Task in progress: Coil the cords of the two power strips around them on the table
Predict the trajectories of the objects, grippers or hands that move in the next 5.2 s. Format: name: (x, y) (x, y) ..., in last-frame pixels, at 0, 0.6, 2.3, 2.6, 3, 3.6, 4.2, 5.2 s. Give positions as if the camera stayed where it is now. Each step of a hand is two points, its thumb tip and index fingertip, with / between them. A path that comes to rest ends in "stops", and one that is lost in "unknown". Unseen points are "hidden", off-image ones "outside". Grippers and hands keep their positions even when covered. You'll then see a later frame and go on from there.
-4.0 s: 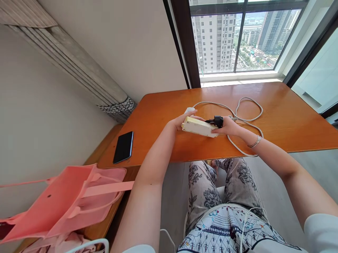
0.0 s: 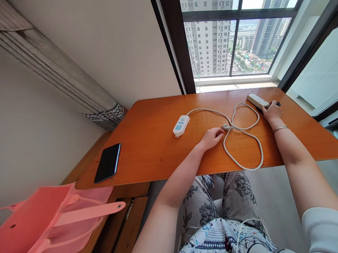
right hand: (262, 108)/(270, 105) (266, 109)/(270, 104) (272, 111)/(272, 108) (274, 112)/(277, 108) (273, 111)/(277, 107) (274, 110)/(275, 106) (259, 111)/(262, 110) (265, 110)/(263, 107)

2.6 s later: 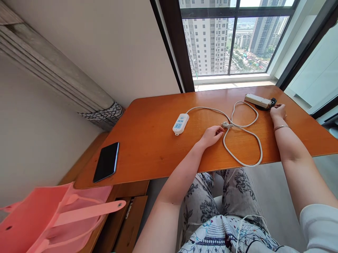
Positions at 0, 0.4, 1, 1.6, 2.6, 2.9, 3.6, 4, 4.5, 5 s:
white power strip with blue sockets and grey cord: (181, 124) (181, 124) (181, 124) (181, 124) (181, 124) (181, 124) (180, 124) (178, 124) (172, 133) (198, 143)
left hand: (222, 133)/(224, 133) (222, 133)/(224, 133) (223, 133)/(224, 133) (222, 133)/(224, 133) (223, 133)/(225, 133) (223, 134)/(225, 133) (210, 125)/(212, 119) (196, 121)/(200, 112) (196, 119)/(194, 122) (199, 113)/(198, 120)
right hand: (273, 110)/(275, 106) (272, 109)/(276, 105) (273, 108)/(274, 104) (258, 109)/(261, 109) (263, 108)/(262, 105) (253, 114)/(251, 114) (239, 122)/(241, 127) (251, 133)/(255, 138) (236, 144)/(236, 133) (236, 127)/(235, 122)

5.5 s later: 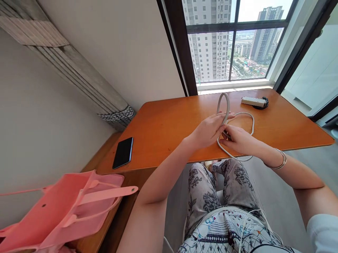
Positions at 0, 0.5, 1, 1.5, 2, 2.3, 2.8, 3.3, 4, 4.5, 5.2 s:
white power strip with blue sockets and grey cord: (211, 141) (211, 144) (212, 171) (206, 170) (207, 166) (206, 149) (204, 153) (210, 164) (203, 185) (202, 182) (204, 166)
left hand: (228, 125)/(237, 119) (221, 125)/(226, 115) (224, 131)/(223, 143) (189, 110)/(192, 127) (180, 113)/(190, 126) (179, 113)/(188, 120) (207, 127)/(205, 131) (216, 133)/(216, 138) (195, 124)/(201, 141) (202, 122)/(209, 137) (162, 109)/(184, 122)
right hand: (219, 141)/(219, 137) (233, 142)/(227, 138) (226, 123)/(218, 122) (234, 136)/(222, 137) (221, 139)/(214, 132) (225, 154)/(215, 143) (223, 155)/(214, 153) (211, 156)/(204, 151) (218, 128)/(213, 133) (227, 120)/(225, 133) (215, 149)/(209, 150)

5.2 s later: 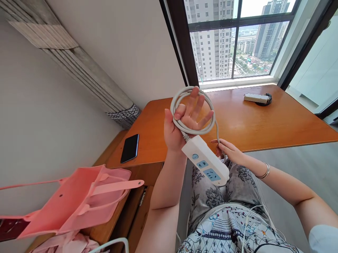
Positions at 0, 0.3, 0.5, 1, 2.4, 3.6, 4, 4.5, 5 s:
white power strip with blue sockets and grey cord: (206, 161) (202, 139) (201, 144) (214, 166) (210, 183) (213, 166) (204, 185) (205, 187) (208, 187)
left hand: (164, 102)/(186, 116) (181, 109)/(193, 113) (199, 120)/(207, 114) (218, 130)/(220, 125) (205, 124)/(207, 137) (215, 133)/(221, 124) (214, 135)/(220, 144) (200, 140)/(205, 139) (198, 132)/(207, 136)
right hand: (217, 144)/(211, 145) (225, 142)/(218, 136) (227, 139)/(223, 137) (211, 134)/(203, 134) (225, 113)/(226, 131) (219, 147)/(213, 144) (215, 140)/(218, 130) (229, 131)/(222, 129) (231, 126)/(222, 125)

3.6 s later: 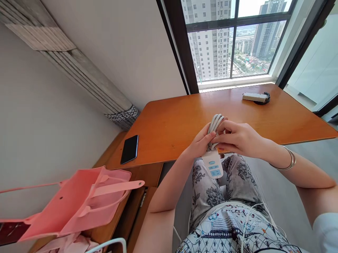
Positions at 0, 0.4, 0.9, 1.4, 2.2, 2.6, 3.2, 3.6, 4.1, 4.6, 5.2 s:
white power strip with blue sockets and grey cord: (212, 164) (204, 183) (205, 185) (208, 185) (206, 181) (212, 172) (208, 155) (212, 164) (216, 168) (216, 152) (229, 134)
left hand: (214, 131)/(220, 123) (213, 134)/(219, 143) (200, 139)/(204, 138) (197, 131)/(207, 135) (205, 129)/(210, 134) (216, 139)/(217, 139) (209, 129)/(205, 130) (196, 128)/(201, 132) (195, 118)/(201, 128) (195, 113)/(197, 125) (200, 122)/(196, 133)
right hand: (218, 145)/(212, 143) (214, 139)/(217, 129) (228, 129)/(221, 128) (230, 124)/(221, 124) (221, 125)/(220, 128) (216, 141)/(218, 135) (222, 144)/(215, 140) (223, 141)/(216, 133) (221, 137)/(215, 130) (223, 160)/(221, 144) (240, 134)/(237, 119)

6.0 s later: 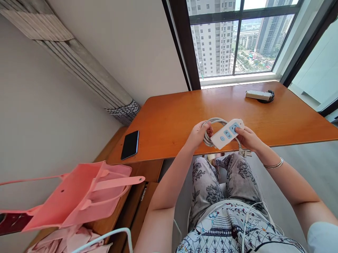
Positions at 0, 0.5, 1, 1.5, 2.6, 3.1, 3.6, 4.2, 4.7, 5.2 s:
white power strip with blue sockets and grey cord: (227, 134) (232, 130) (232, 133) (233, 134) (282, 111) (283, 110) (282, 108) (285, 110) stops
left hand: (213, 122)/(211, 129) (212, 123)/(210, 124) (222, 125)/(219, 129) (220, 125)/(219, 132) (219, 130)/(219, 130) (223, 134)/(223, 134) (223, 135)/(223, 135) (223, 135)/(222, 135) (207, 119)/(208, 117) (202, 119)/(202, 117)
right hand: (235, 128)/(231, 131) (237, 121)/(227, 127) (233, 124)/(229, 130) (232, 124)/(228, 125) (277, 107)/(281, 114) (280, 106)/(286, 107) (276, 103)/(281, 98) (222, 117)/(219, 115) (222, 121)/(221, 122) (223, 122)/(221, 122)

